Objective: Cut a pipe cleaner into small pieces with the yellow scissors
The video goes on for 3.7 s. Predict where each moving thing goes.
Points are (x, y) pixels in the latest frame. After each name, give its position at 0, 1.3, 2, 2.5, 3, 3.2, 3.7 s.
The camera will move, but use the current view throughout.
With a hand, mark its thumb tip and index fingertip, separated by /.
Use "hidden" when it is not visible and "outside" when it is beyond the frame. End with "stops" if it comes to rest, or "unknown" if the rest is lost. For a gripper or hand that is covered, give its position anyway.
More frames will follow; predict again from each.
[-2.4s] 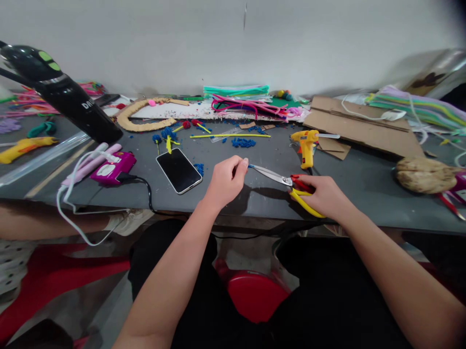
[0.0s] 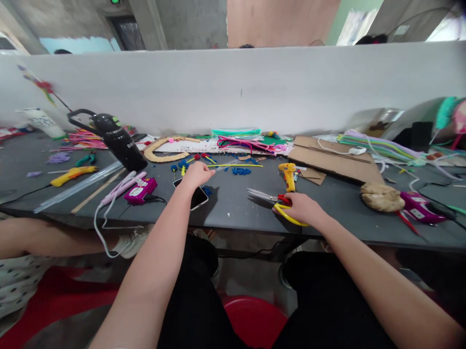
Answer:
short blue pipe cleaner piece: hidden (240, 170) (239, 189) stops
left hand: (216, 171)/(209, 177) (237, 170)/(238, 172) (238, 190)/(238, 190) (240, 194)/(240, 194) (239, 196)/(240, 195) (239, 194)/(240, 194) (239, 189)/(239, 192)

